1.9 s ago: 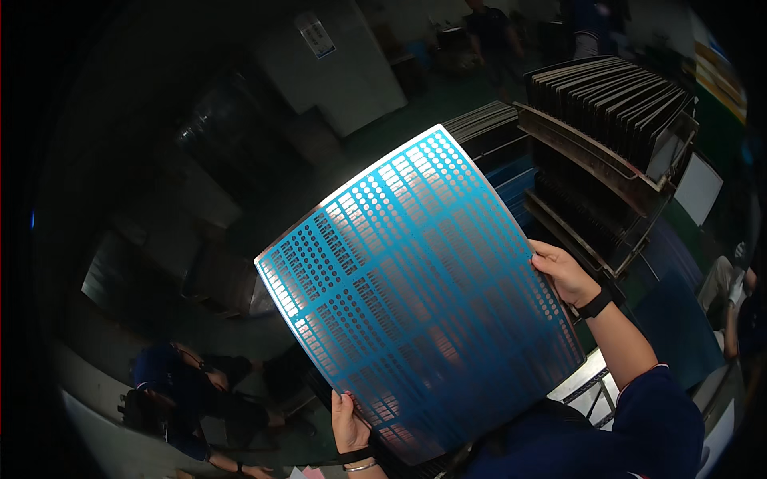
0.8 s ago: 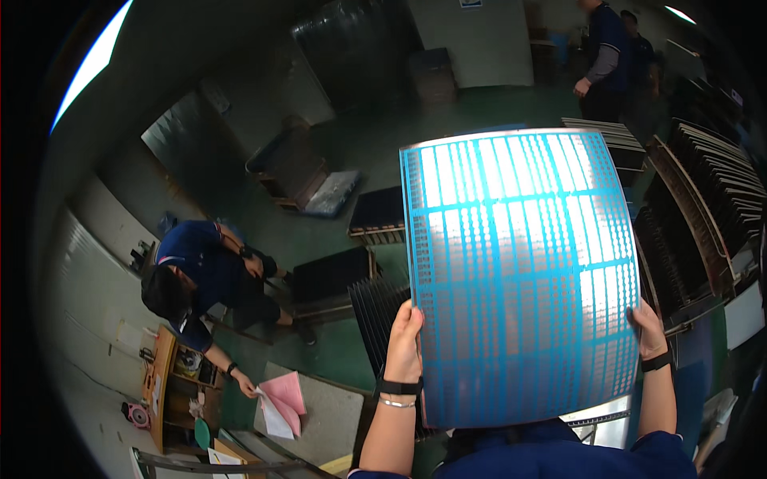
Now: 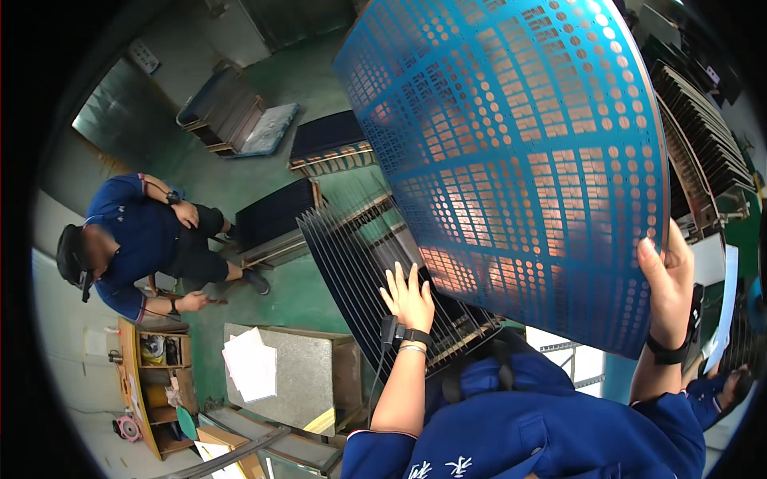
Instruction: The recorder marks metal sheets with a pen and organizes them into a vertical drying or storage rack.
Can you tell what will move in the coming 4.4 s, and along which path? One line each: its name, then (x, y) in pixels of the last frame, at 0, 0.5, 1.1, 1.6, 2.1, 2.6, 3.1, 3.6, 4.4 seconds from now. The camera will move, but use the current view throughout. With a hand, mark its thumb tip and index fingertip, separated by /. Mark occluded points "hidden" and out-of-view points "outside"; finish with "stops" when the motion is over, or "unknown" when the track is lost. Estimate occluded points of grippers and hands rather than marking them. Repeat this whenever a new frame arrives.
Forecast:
blue patterned metal sheet: (509, 156) (430, 200) (418, 221) (402, 217) hidden hidden hidden hidden hidden
blue patterned metal sheet: hidden hidden hidden hidden hidden (399, 243) (514, 193) (503, 219) (491, 193)
left hand: (425, 283)/(414, 265) (419, 286)/(412, 268) (418, 289)/(411, 270) (419, 291)/(412, 272) (420, 292)/(415, 274) (424, 290)/(409, 267) (383, 250)/(393, 238) (352, 255)/(359, 234) (381, 255)/(374, 229)
right hand: (643, 241)/(636, 209) (505, 298)/(506, 266) (457, 272)/(452, 247) (434, 265)/(427, 241) (433, 303)/(428, 280) (436, 297)/(442, 298) (674, 252)/(652, 235) (628, 242)/(605, 249) (608, 188)/(594, 195)

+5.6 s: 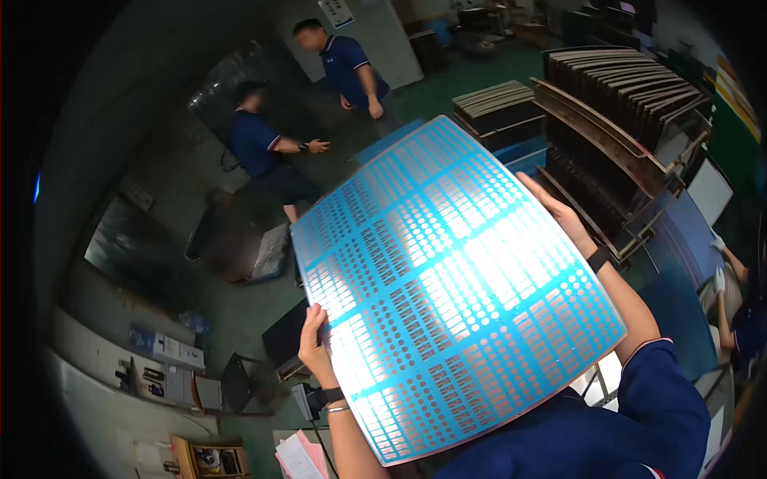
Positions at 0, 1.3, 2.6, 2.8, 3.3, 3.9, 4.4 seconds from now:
blue patterned metal sheet: (446, 281) (435, 277) (448, 216) (428, 247) (382, 336) (376, 318) hidden
left hand: (328, 322)/(320, 308) (358, 344)/(359, 326) (375, 346)/(371, 337) (417, 362)/(400, 352) (414, 364)/(400, 352) (414, 370)/(401, 356) (420, 371)/(410, 355)
right hand: (537, 190)/(514, 177) (537, 229)/(523, 227) (594, 229)/(580, 216) (559, 255)/(550, 236) (438, 366)/(426, 346) (414, 344)/(401, 327) (431, 372)/(422, 356)

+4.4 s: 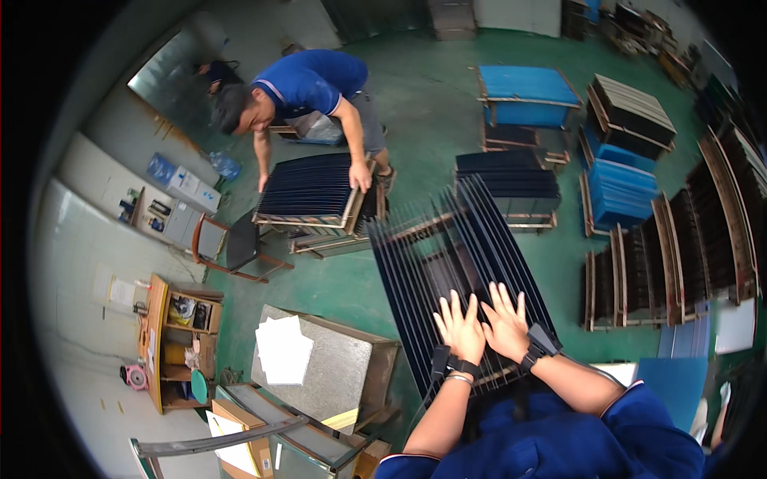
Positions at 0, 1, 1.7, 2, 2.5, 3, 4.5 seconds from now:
blue patterned metal sheet: hidden (564, 245) (561, 261) (564, 265) (556, 243) (552, 220) (590, 246)
left hand: (474, 319)/(473, 297) (465, 301)/(452, 282) (453, 277)/(454, 260) (423, 286)/(428, 269) (420, 285)/(416, 264) (451, 297)/(446, 282) (472, 313)/(478, 293)
right hand: (485, 326)/(485, 304) (676, 219)/(658, 203) (677, 240)/(658, 231) (676, 245)/(651, 236) (662, 252)/(645, 239) (657, 224)/(647, 223) (660, 225)/(648, 214)

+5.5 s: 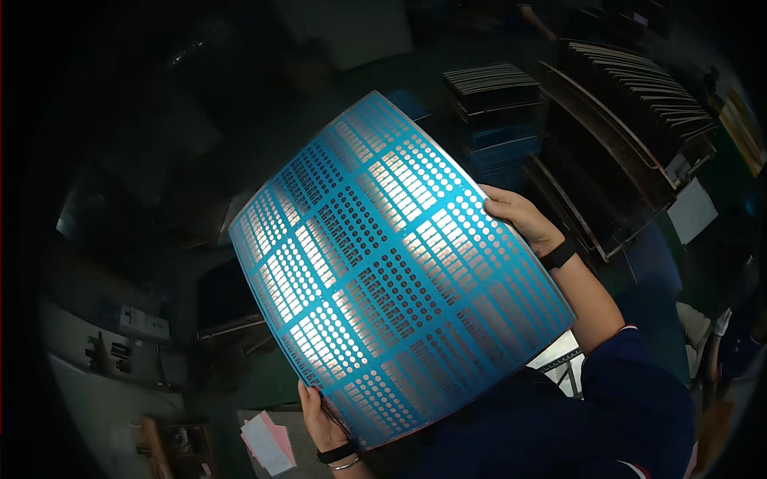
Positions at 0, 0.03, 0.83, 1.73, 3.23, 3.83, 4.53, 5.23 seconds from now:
blue patterned metal sheet: (389, 266) (387, 265) (350, 247) (378, 259) (351, 296) (347, 321) hidden hidden
left hand: (307, 386)/(307, 367) (306, 387)/(305, 369) (312, 399)/(305, 382) (325, 386)/(317, 359) (382, 362)/(368, 348) (379, 365)/(368, 349) (384, 366)/(373, 351) (386, 363)/(365, 349)
right hand: (482, 194)/(458, 192) (482, 197)/(459, 193) (489, 212)/(469, 196) (501, 209)/(483, 201) (428, 300)/(420, 260) (383, 339)/(373, 318) (394, 369)/(386, 348) (381, 356)/(389, 357)

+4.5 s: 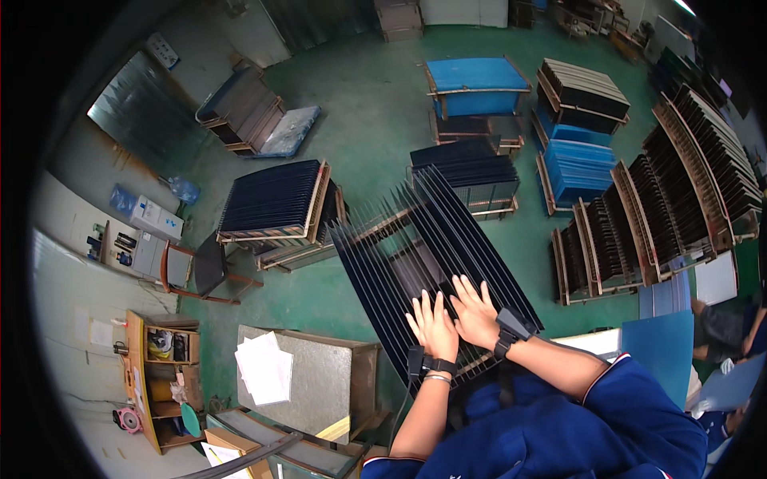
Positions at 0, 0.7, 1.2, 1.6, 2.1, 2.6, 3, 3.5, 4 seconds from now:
blue patterned metal sheet: hidden (436, 258) (586, 249) (582, 278) (594, 286) (584, 290) (569, 290) (600, 232) (622, 232)
left hand: (445, 312)/(439, 294) (448, 310)/(431, 289) (440, 266)/(452, 257) (442, 266)/(452, 248) (453, 254)/(467, 239) (448, 241)/(459, 230) (481, 248)/(483, 230) (479, 269)/(473, 246) (473, 282)/(470, 262)
right hand: (455, 318)/(453, 295) (478, 298)/(483, 301) (700, 291)/(687, 283) (665, 292)/(652, 289) (666, 304)/(651, 301) (660, 308)/(645, 309) (642, 319)/(628, 326) (670, 292)/(656, 291) (683, 288)/(669, 293)

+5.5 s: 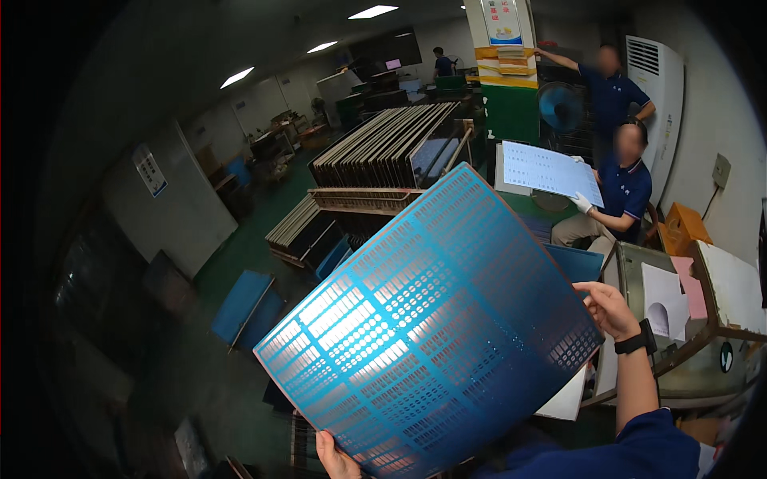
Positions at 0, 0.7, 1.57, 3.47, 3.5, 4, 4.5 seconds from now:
blue patterned metal sheet: (437, 329) (469, 354) (504, 351) (401, 419) (402, 419) (402, 417) (417, 419)
left hand: (321, 429)/(327, 417) (345, 410)/(351, 398) (359, 391)/(357, 383) outside outside outside (302, 440)/(308, 448)
right hand: (592, 284)/(576, 283) (587, 294)/(578, 292) (637, 277)/(624, 274) (513, 393)/(524, 384) (515, 393)/(526, 384) (519, 382)/(519, 384) (516, 379)/(517, 381)

